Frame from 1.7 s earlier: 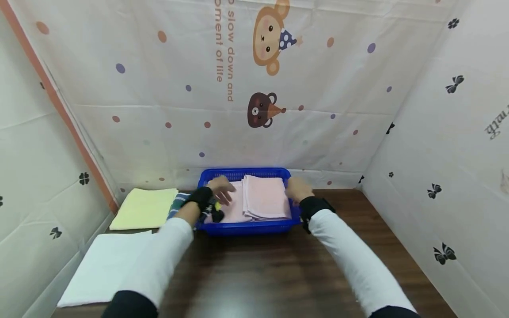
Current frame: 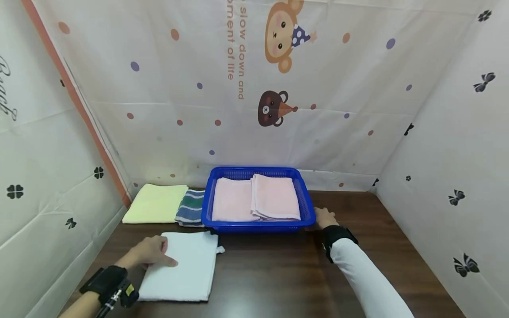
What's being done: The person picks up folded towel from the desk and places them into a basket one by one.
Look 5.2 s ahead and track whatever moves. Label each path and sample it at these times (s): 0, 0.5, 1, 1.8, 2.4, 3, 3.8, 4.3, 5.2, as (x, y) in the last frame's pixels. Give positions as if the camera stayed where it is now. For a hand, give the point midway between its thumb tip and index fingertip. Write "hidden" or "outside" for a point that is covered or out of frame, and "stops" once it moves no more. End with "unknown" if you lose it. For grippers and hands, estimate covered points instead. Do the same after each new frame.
white folded towel: (182, 266) (215, 268) (241, 266) (242, 265) (248, 267) (255, 264) (252, 258) (244, 201) (238, 193)
left hand: (168, 262) (201, 264) (224, 259) (217, 268) (230, 259) (234, 254) (230, 237) (223, 191) (221, 185)
right hand: (312, 220) (315, 234) (301, 253) (266, 263) (271, 263) (279, 258) (273, 249) (264, 195) (256, 193)

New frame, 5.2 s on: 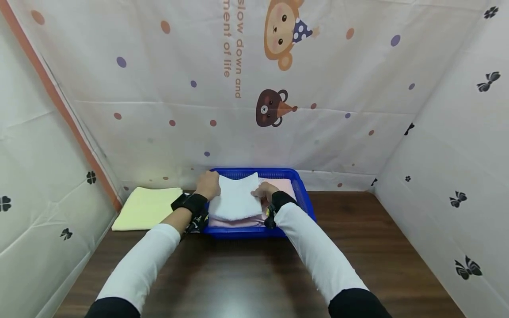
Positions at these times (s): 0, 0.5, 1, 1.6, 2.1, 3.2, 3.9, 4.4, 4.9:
white folded towel: (235, 197) (235, 201) (240, 207) stops
blue and green striped towel: (184, 221) (184, 221) (184, 221) (188, 231) (187, 265) (256, 280) (261, 281) (258, 280) (258, 274)
left hand: (217, 189) (211, 189) (175, 204) (185, 221) (175, 254) (240, 263) (249, 272) (243, 275) (244, 259)
right hand: (254, 196) (259, 199) (278, 189) (314, 198) (317, 236) (273, 276) (279, 277) (273, 267) (279, 262)

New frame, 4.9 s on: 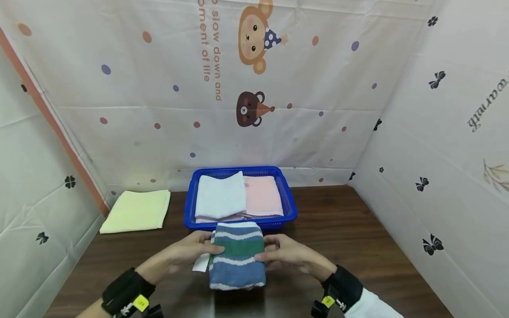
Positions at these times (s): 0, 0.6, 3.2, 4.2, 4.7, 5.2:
blue and green striped towel: (237, 255) (250, 176) (258, 187) stops
yellow folded towel: (137, 210) (137, 210) (140, 210) hidden (140, 240) (167, 257)
left hand: (227, 247) (234, 174) (127, 216) unknown
right hand: (260, 248) (264, 174) (313, 220) unknown

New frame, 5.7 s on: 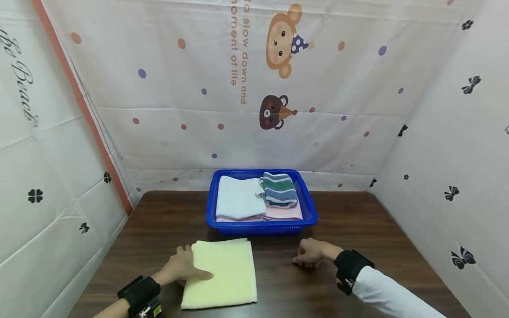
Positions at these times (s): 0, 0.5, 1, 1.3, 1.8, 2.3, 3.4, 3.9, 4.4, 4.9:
yellow folded towel: (221, 273) (246, 273) (249, 270) (250, 270) (253, 271) (250, 266) (250, 271) (251, 269) (252, 277) (252, 261)
left hand: (199, 265) (223, 265) (228, 261) (226, 264) (223, 274) (229, 264) (228, 266) (228, 265) (230, 268) (226, 246)
right hand: (301, 266) (275, 282) (275, 272) (278, 274) (282, 274) (272, 265) (278, 267) (278, 266) (279, 269) (279, 247)

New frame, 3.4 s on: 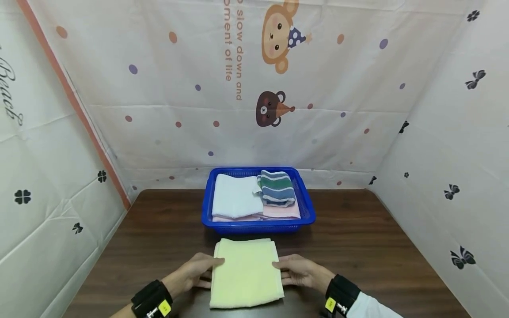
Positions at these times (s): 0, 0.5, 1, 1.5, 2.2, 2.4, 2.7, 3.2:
yellow folded towel: (246, 272) (247, 270) (248, 278) (247, 262) (243, 189) (240, 180) (238, 170) (240, 178)
left hand: (224, 266) (223, 266) (225, 270) (220, 247) (218, 179) (218, 170) (215, 163) (217, 171)
right hand: (274, 268) (274, 267) (275, 270) (275, 247) (271, 177) (267, 165) (263, 158) (265, 169)

